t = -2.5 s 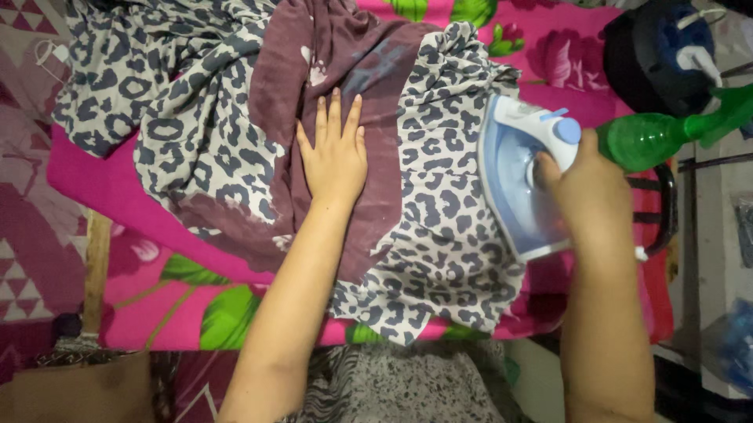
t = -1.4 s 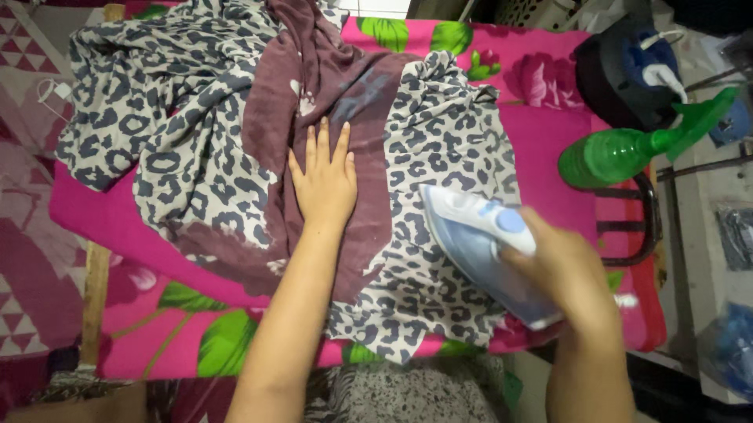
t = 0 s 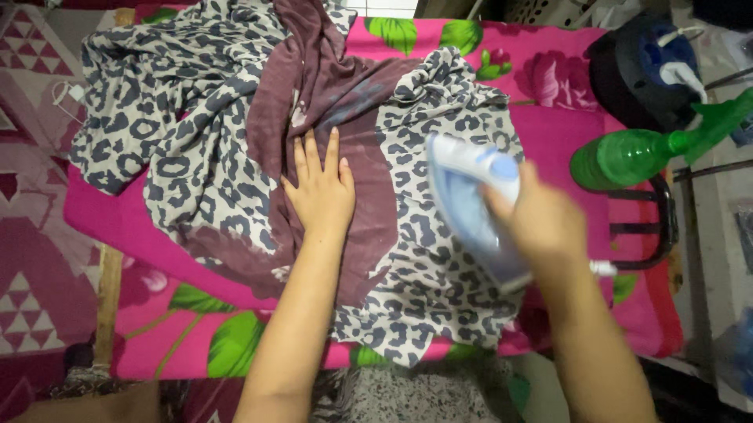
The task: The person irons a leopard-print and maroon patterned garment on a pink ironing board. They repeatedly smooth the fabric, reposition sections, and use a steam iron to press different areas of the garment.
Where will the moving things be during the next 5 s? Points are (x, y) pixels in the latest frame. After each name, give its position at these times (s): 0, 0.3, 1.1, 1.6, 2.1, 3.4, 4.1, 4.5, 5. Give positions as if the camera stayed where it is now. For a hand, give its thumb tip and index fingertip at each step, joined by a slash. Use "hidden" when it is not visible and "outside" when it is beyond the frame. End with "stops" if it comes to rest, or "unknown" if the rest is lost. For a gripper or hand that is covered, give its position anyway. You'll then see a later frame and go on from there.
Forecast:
blue and white steam iron: (482, 207) (519, 189) (695, 238) stops
leopard-print and maroon garment: (294, 174) (294, 174) (294, 174) (294, 174) (311, 174) (316, 181) (314, 177) (317, 177) (325, 179)
left hand: (344, 163)/(333, 128) (345, 162)/(335, 127) (488, 242)/(496, 209) (373, 206)/(386, 177) (366, 211)/(373, 191) (410, 222)/(402, 179) (411, 222)/(401, 177) (413, 224)/(407, 181) (368, 96)/(369, 85)
right hand: (483, 193)/(517, 180) (520, 165)/(557, 152) (727, 223)/(736, 220) (620, 191)/(631, 191) (527, 219)/(538, 216) (492, 175)/(495, 156) (488, 153)/(504, 135) (587, 189)/(618, 175) (530, 94)/(538, 80)

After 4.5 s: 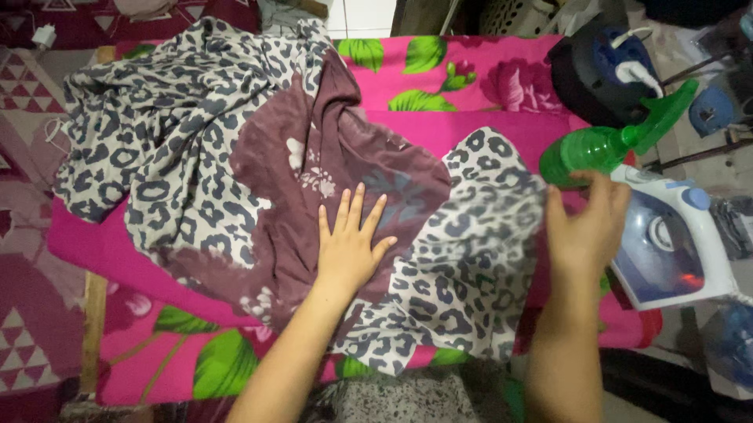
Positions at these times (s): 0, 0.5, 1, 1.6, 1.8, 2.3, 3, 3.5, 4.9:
blue and white steam iron: (662, 235) (662, 235) (662, 235) (662, 235) (662, 235) (662, 235) (662, 235) (662, 235) (460, 277)
left hand: (393, 237)/(383, 195) (341, 118)/(342, 108) (384, 228)/(369, 188) (367, 259)/(371, 230) (363, 257)/(367, 246) (363, 314)/(358, 297) (426, 239)/(393, 183) (429, 240)/(400, 184) (396, 292)/(356, 248)
right hand: (551, 191)/(577, 175) (494, 105)/(500, 92) (479, 192)/(493, 188) (511, 234)/(516, 227) (479, 216)/(497, 213) (528, 251)/(535, 253) (479, 177)/(492, 178) (515, 230)/(520, 202) (476, 289)/(489, 257)

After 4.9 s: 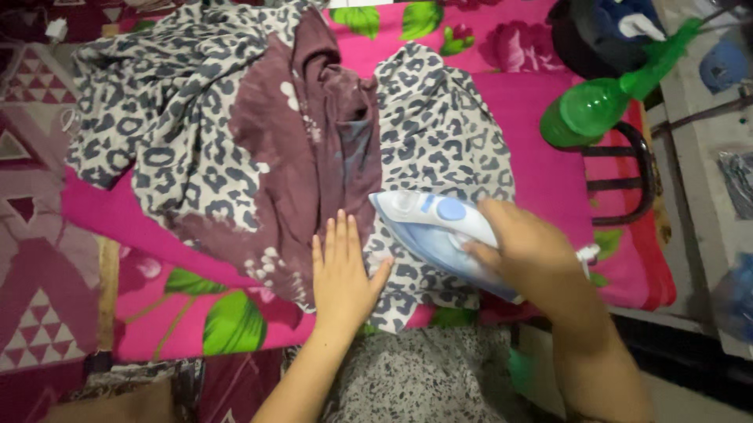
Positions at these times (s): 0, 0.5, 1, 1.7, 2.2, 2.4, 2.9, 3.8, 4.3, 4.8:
blue and white steam iron: (449, 239) (440, 240) (439, 272) (483, 275) (480, 260) (478, 252) (478, 180) (485, 156) (494, 171) (458, 190)
left hand: (389, 257)/(347, 216) (345, 196)/(330, 163) (334, 205)/(315, 174) (388, 176)/(395, 150) (467, 135)/(469, 136) (470, 110)/(474, 106) (413, 114)/(417, 92) (351, 129)/(340, 96) (355, 131)/(347, 96) (339, 161)/(330, 126)
right hand: (463, 245)/(474, 213) (440, 231)/(464, 212) (450, 265)/(470, 247) (497, 272)/(531, 267) (491, 253)/(523, 252) (488, 244)/(520, 243) (484, 161)/(523, 154) (492, 134)/(529, 124) (496, 155)/(534, 141) (469, 186)/(478, 158)

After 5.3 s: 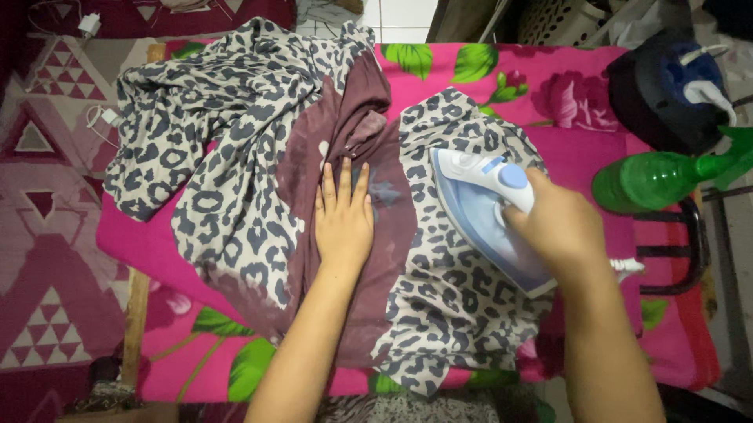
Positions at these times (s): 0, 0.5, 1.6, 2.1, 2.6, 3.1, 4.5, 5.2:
blue and white steam iron: (494, 214) (464, 265) (513, 257) (621, 315) (733, 279) outside stops
left hand: (367, 199)/(363, 165) (368, 202)/(362, 166) (367, 198)/(362, 163) (419, 228)/(423, 200) (509, 277)/(520, 251) (389, 246)/(392, 233) (459, 265)/(457, 224) (470, 216)/(473, 200)
right hand: (507, 215)/(519, 180) (480, 266)/(497, 249) (529, 251)/(551, 232) (631, 307)/(653, 273) (731, 263)/outside (552, 216)/(579, 198) (621, 219)/(644, 206) (604, 223)/(606, 227)

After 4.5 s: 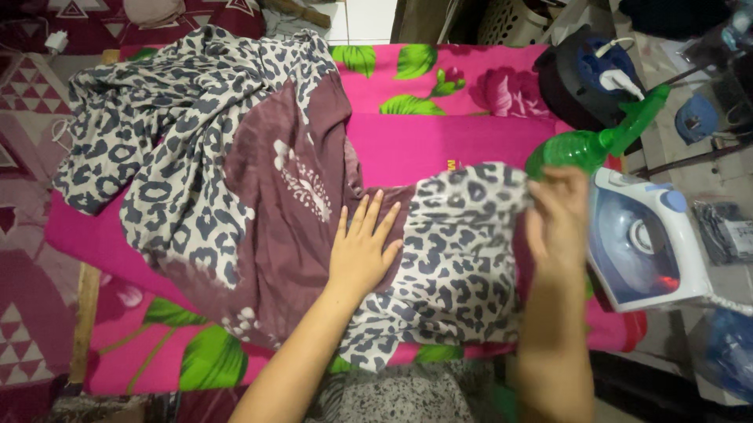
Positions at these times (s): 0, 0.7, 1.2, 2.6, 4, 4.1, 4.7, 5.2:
left hand: (401, 242)/(396, 203) (407, 195)/(409, 180) (409, 208)/(418, 192) (415, 228)/(411, 186) (415, 264)/(421, 219) (418, 240)/(416, 203) (420, 236)/(409, 185) (467, 236)/(465, 189)
right hand: (534, 187)/(552, 175) (527, 196)/(530, 200) (578, 243)/(590, 226) (491, 202)/(502, 206) (494, 235)/(495, 238) (471, 219)/(465, 208) (479, 203)/(489, 177) (490, 198)/(495, 196)

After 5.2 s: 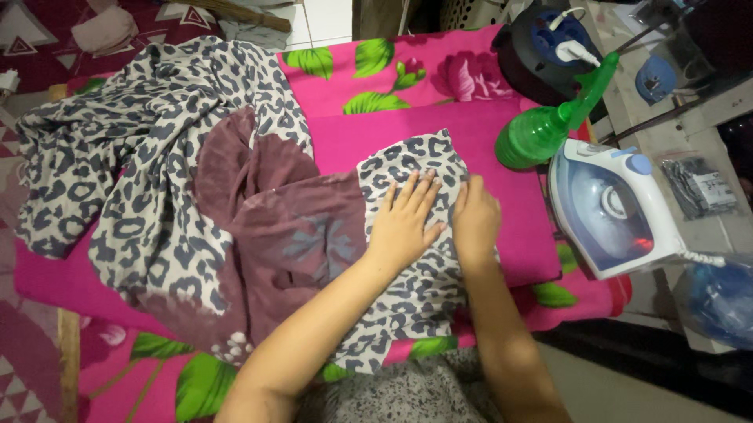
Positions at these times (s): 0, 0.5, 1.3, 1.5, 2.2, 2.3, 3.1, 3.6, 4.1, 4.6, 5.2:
blue and white steam iron: (613, 206) (613, 206) (587, 261) (470, 260) (472, 273) (471, 285) (452, 197) (431, 204) (421, 230) (391, 198) (414, 252)
left hand: (441, 226)/(433, 180) (445, 235)/(448, 197) (386, 213)/(391, 177) (359, 211)/(347, 174) (354, 214)/(335, 180) (352, 214)/(333, 180) (349, 219)/(323, 182) (349, 221)/(315, 182) (332, 215)/(311, 183) (328, 217)/(306, 183) (326, 218)/(305, 185)
right hand: (461, 186)/(465, 184) (479, 192)/(486, 187) (608, 267)/(636, 251) (501, 261)/(512, 260) (493, 267)/(514, 258) (490, 283)/(518, 278) (471, 193)/(491, 167) (447, 203)/(456, 171) (441, 231)/(445, 195) (416, 194)/(431, 168) (441, 255)/(441, 222)

